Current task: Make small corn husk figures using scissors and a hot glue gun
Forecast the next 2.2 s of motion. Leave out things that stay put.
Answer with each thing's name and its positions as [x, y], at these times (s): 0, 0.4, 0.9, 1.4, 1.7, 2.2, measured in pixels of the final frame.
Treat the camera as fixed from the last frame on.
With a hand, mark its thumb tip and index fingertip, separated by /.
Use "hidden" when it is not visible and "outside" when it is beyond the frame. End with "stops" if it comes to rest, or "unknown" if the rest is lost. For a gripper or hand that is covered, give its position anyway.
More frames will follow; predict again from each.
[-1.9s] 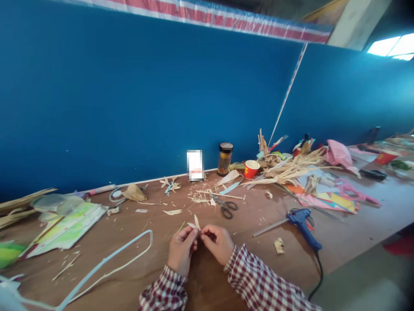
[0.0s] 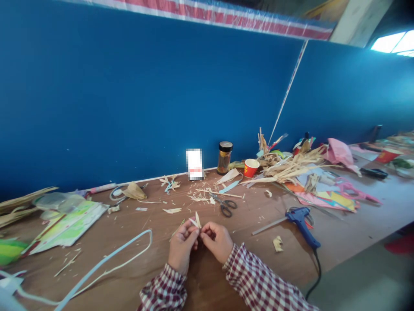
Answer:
small pale corn husk wing piece: [197, 221] [196, 222] [193, 221] [200, 224] [202, 226] [203, 226]
left hand: [199, 229]/[196, 220] [197, 227]/[196, 228] [197, 228]/[194, 226] [202, 231]/[201, 229] [203, 233]/[202, 231] [205, 234]/[203, 231]
right hand: [202, 234]/[201, 236] [202, 235]/[202, 237] [215, 229]/[212, 228] [222, 225]/[219, 223] [264, 225]/[260, 222] [302, 232]/[308, 232]

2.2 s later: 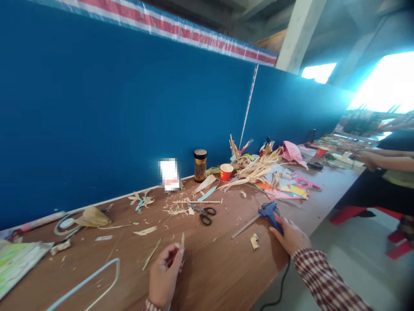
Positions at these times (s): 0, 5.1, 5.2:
small pale corn husk wing piece: [182, 242] hidden [192, 244]
right hand: [273, 226]/[277, 224] [235, 171]/[233, 170] [225, 178]/[223, 178]

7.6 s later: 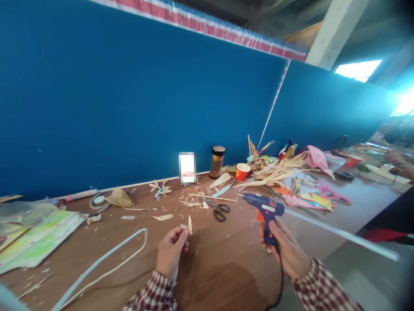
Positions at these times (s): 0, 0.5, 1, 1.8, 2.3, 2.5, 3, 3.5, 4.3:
blue hot glue gun: [267, 210] [231, 235] [218, 241] [215, 241] [214, 243] [215, 242] [215, 242] [220, 243] [267, 209]
right hand: [268, 223]/[264, 227] [237, 241]/[222, 249] [224, 252]/[217, 251] [222, 252]/[215, 240] [221, 254]/[214, 242] [221, 253]/[214, 242] [221, 253]/[215, 241] [226, 253]/[219, 246] [268, 217]/[269, 214]

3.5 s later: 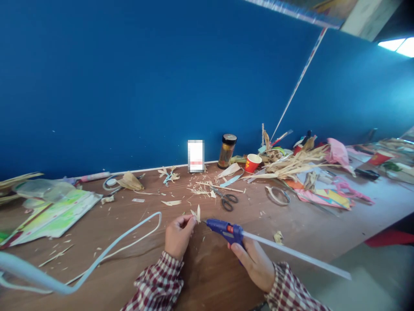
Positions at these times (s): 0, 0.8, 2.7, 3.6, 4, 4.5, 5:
small pale corn husk wing piece: [197, 214] [197, 214] [175, 204] [185, 209] stops
blue hot glue gun: [230, 232] [280, 203] [285, 205] stops
left hand: [196, 217]/[197, 219] [195, 216]/[194, 215] [174, 207]/[174, 208] [185, 211]/[184, 211] [185, 211]/[185, 211] stops
right hand: [235, 242]/[227, 235] [279, 211]/[280, 207] [220, 219]/[216, 216] [193, 220]/[192, 223] stops

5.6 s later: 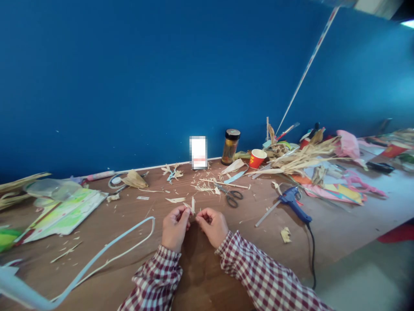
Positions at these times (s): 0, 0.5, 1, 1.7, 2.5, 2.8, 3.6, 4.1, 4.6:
small pale corn husk wing piece: [192, 206] [185, 202] [171, 198] [183, 202] [190, 208] [193, 209] [194, 205] stops
thin greenish corn husk strip: [184, 216] [184, 216] [185, 221] [199, 219] [194, 221] [196, 224] stops
left hand: [190, 208]/[191, 209] [184, 205]/[184, 205] [171, 201]/[170, 202] [183, 204]/[182, 205] [194, 209]/[193, 212] [196, 210]/[196, 212] [197, 212]/[198, 213] stops
right hand: [198, 217]/[197, 220] [199, 216]/[199, 210] [193, 211]/[191, 209] [210, 209]/[207, 210] [198, 208]/[198, 210] stops

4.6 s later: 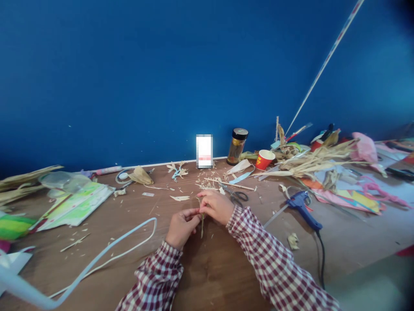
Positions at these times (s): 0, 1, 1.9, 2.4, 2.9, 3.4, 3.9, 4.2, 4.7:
thin greenish corn husk strip: [202, 223] [202, 223] [200, 220] [201, 219] [200, 217] [202, 214] [199, 220] [197, 219] [195, 219]
left hand: [203, 214]/[203, 211] [203, 215]/[203, 211] [199, 210]/[198, 206] [200, 210]/[201, 208] [202, 210]/[203, 212] [202, 210]/[201, 206] [198, 208]/[197, 205] [193, 205]/[194, 206] [193, 205]/[193, 206]

